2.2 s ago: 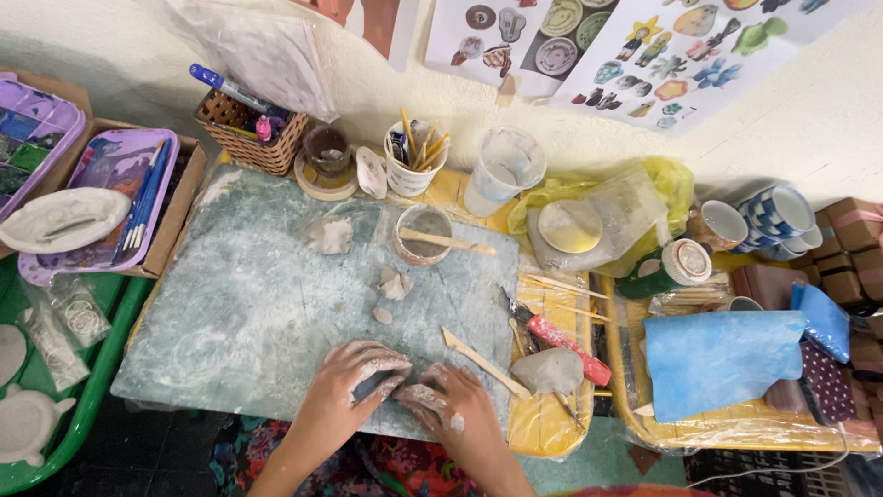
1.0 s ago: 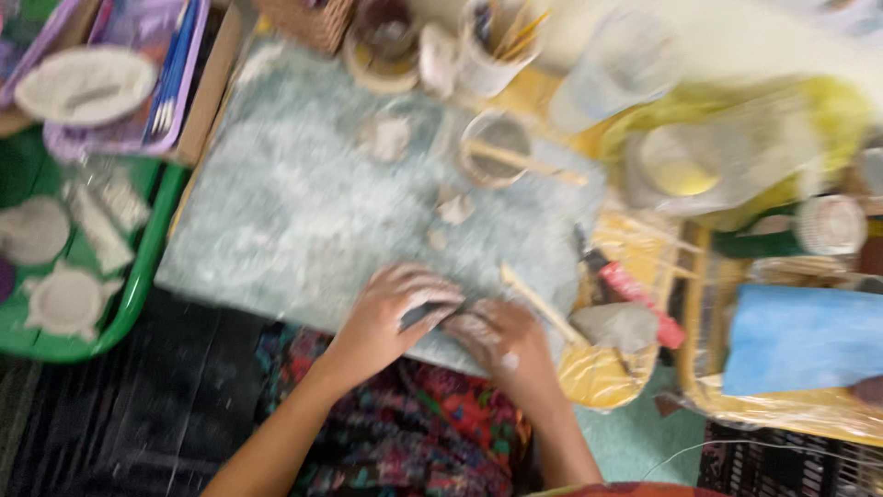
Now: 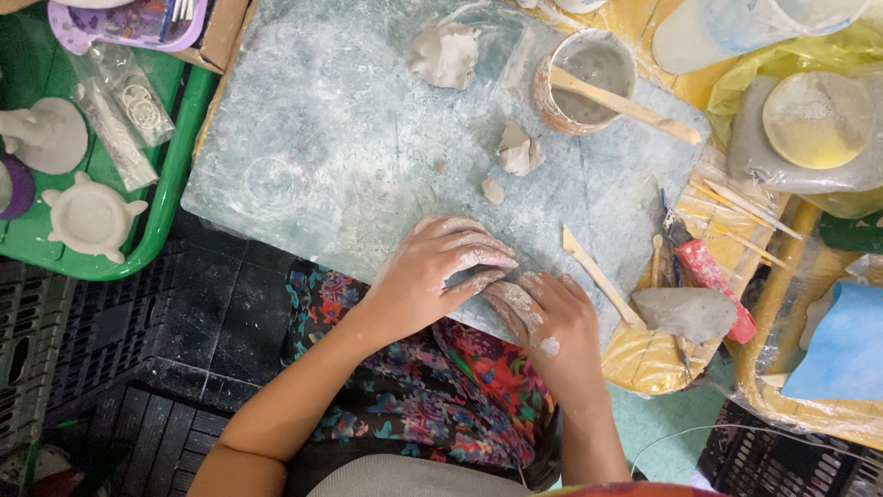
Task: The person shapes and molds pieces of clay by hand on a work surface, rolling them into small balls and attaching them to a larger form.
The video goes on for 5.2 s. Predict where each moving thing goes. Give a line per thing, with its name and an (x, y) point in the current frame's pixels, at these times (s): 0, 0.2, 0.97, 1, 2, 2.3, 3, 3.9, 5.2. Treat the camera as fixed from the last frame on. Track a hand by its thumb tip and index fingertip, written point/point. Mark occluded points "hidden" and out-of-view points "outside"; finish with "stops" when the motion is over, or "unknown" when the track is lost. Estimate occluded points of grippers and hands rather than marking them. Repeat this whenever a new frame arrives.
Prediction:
small grey clay pellet: hidden hidden hidden hidden hidden hidden hidden (558, 341) (565, 369)
left hand: (494, 282)/(510, 261) (494, 280)/(510, 262) (495, 283)/(511, 263) (494, 283)/(510, 263) (490, 302)/(518, 261) (488, 302)/(519, 261) (484, 285)/(519, 259) (538, 361)/(530, 316) (546, 379)/(555, 352)
right hand: (494, 307)/(494, 290) (495, 309)/(496, 290) (489, 300)/(499, 291) (489, 300)/(498, 291) (506, 310)/(519, 295) (509, 305)/(510, 288) (516, 315)/(504, 294) (571, 354)/(567, 341) (571, 379)/(569, 338)

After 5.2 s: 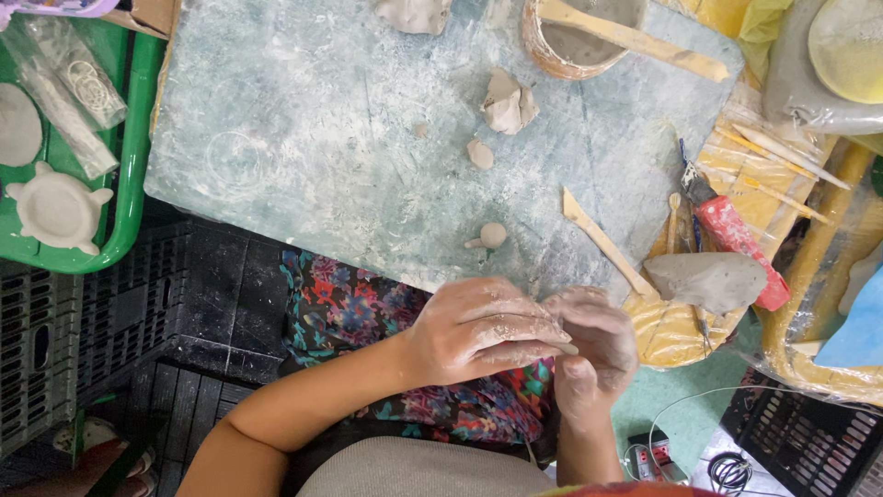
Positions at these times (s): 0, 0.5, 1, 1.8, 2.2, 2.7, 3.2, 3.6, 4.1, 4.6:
left hand: (546, 359)/(555, 333) (530, 334)/(551, 319) (540, 337)/(561, 323) (537, 352)/(552, 328) (535, 348)/(547, 331) (531, 349)/(549, 326) (538, 349)/(557, 326) (550, 356)/(571, 337) (545, 352)/(561, 338) (541, 354)/(558, 352)
right hand: (573, 358)/(573, 313) (544, 334)/(556, 316) (546, 332)/(560, 316) (544, 348)/(563, 326) (553, 346)/(581, 338) (552, 347)/(587, 338) (559, 344)/(586, 335) (562, 353)/(593, 350) (547, 362)/(583, 350) (540, 370)/(572, 356)

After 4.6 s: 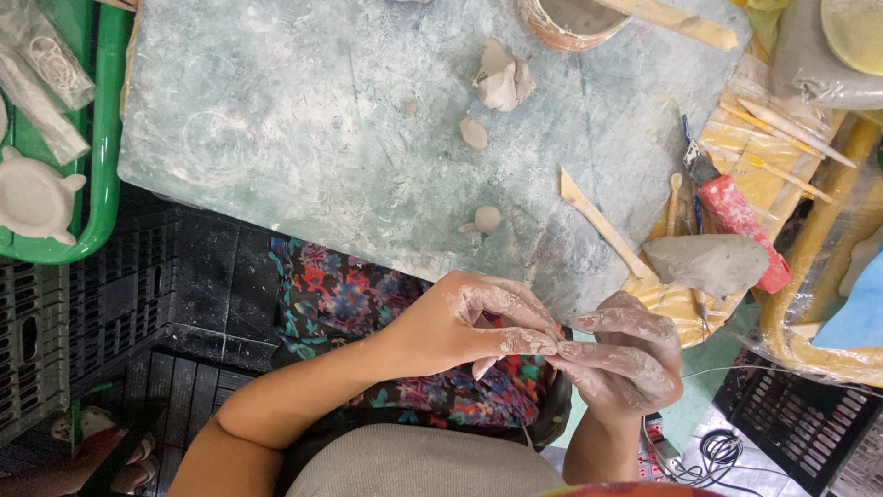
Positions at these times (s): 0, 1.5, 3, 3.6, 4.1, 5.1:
small grey clay pellet: (563, 335) (543, 320) (539, 304) hidden hidden (455, 132)
left hand: (539, 343)/(556, 341) (526, 323)/(539, 319) (512, 311)/(533, 291) (451, 237)/(463, 206) (408, 128)/(401, 106) (444, 152)/(449, 109)
right hand: (538, 359)/(571, 344) (546, 326)/(559, 322) (542, 314)/(553, 305) (495, 225)/(509, 207) (473, 185)/(492, 136) (474, 168)/(485, 123)

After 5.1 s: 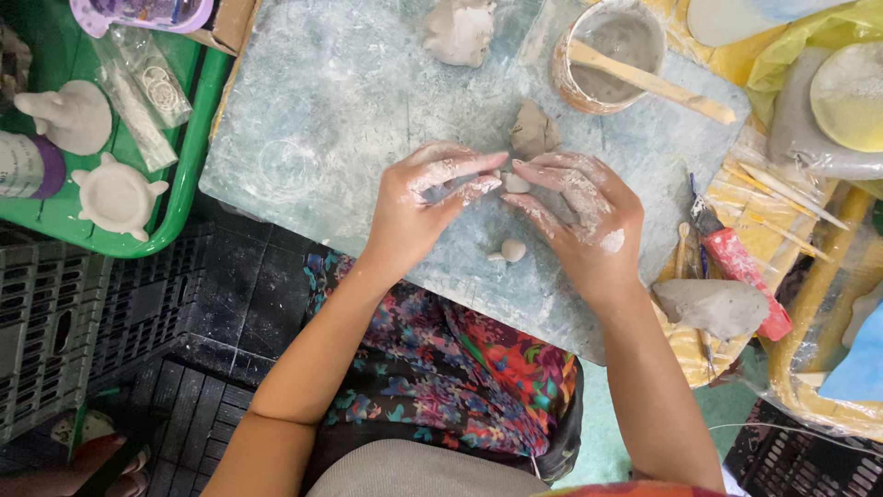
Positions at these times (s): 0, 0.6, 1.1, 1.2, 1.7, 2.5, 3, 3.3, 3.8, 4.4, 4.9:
small grey clay pellet: (499, 174) (503, 174) (493, 162) (497, 159) (560, 182) (644, 129) (641, 124) (634, 124) (622, 127) (614, 135) (614, 134)
small oval grey clay lump: (516, 182) (514, 179) hidden hidden hidden hidden hidden hidden hidden (534, 181) (534, 181)
left hand: (487, 190)/(496, 155) (496, 185)/(493, 167) (484, 180)/(485, 159) (480, 180)/(486, 158) (530, 190)/(543, 175) (618, 139)/(636, 118) (622, 132)/(642, 130) (615, 126)/(631, 133) (608, 134)/(626, 118) (599, 141)/(615, 127) (595, 135)/(612, 140)
right hand: (512, 205)/(527, 169) (510, 198)/(518, 168) (519, 189)/(520, 161) (522, 191)/(519, 152) (555, 207)/(576, 179) (624, 150)/(673, 131) (635, 142)/(672, 120) (640, 141)/(663, 131) (615, 146)/(647, 115) (597, 154)/(628, 122) (608, 150)/(635, 148)

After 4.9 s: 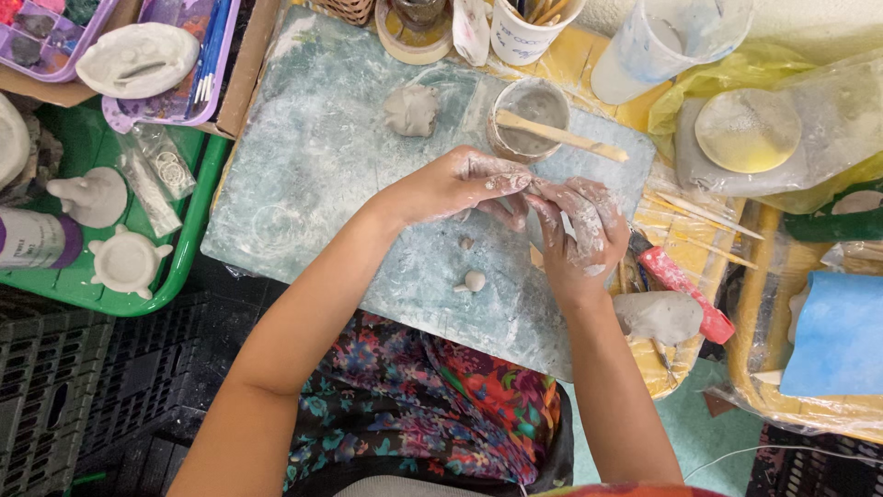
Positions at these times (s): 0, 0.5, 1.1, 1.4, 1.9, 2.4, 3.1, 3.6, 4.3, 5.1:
left hand: (517, 186)/(536, 189) (518, 193)/(544, 182) (529, 195)/(534, 186) (527, 189)/(538, 189) (528, 194)/(538, 182) (529, 175)/(547, 175) (517, 193)/(615, 189) (426, 215)/(524, 195) (385, 225)/(464, 179) (420, 307)/(544, 231)
right hand: (530, 197)/(547, 193) (532, 198)/(555, 175) (525, 201)/(541, 176) (525, 200)/(548, 187) (526, 198)/(542, 176) (548, 198)/(555, 178) (480, 400)/(495, 318) (470, 424)/(476, 338) (445, 468)/(449, 360) (374, 437)/(400, 289)

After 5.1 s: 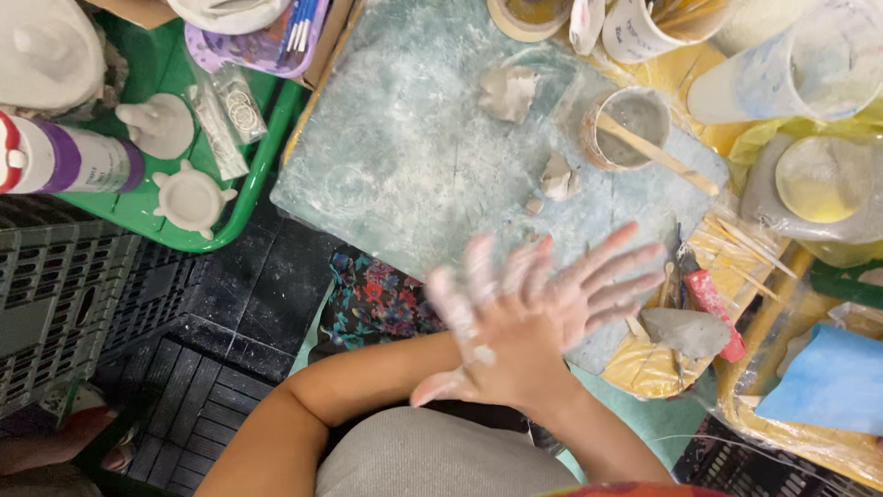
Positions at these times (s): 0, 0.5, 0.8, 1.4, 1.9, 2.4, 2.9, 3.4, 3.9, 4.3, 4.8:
small grey clay pellet: hidden hidden hidden hidden hidden (511, 285) (521, 294) (542, 315) (539, 322) stops
left hand: (504, 278)/(634, 219) (510, 218)/(588, 194) (457, 225)/(566, 186) (474, 225)/(540, 164) (491, 205)/(573, 189) (481, 192)/(574, 176) (487, 208)/(566, 194) (529, 319)/(550, 317) (523, 326)/(541, 321) (522, 323)/(541, 315) (526, 325)/(535, 315)
right hand: (427, 388)/(480, 255) (455, 307)/(494, 188) (436, 347)/(457, 246) (467, 278)/(513, 218) (505, 291)/(558, 206) (502, 301)/(527, 274) (514, 303)/(532, 290) (526, 326)/(549, 308) (523, 335)/(546, 314) (517, 338)/(544, 308) (527, 335)/(544, 325)

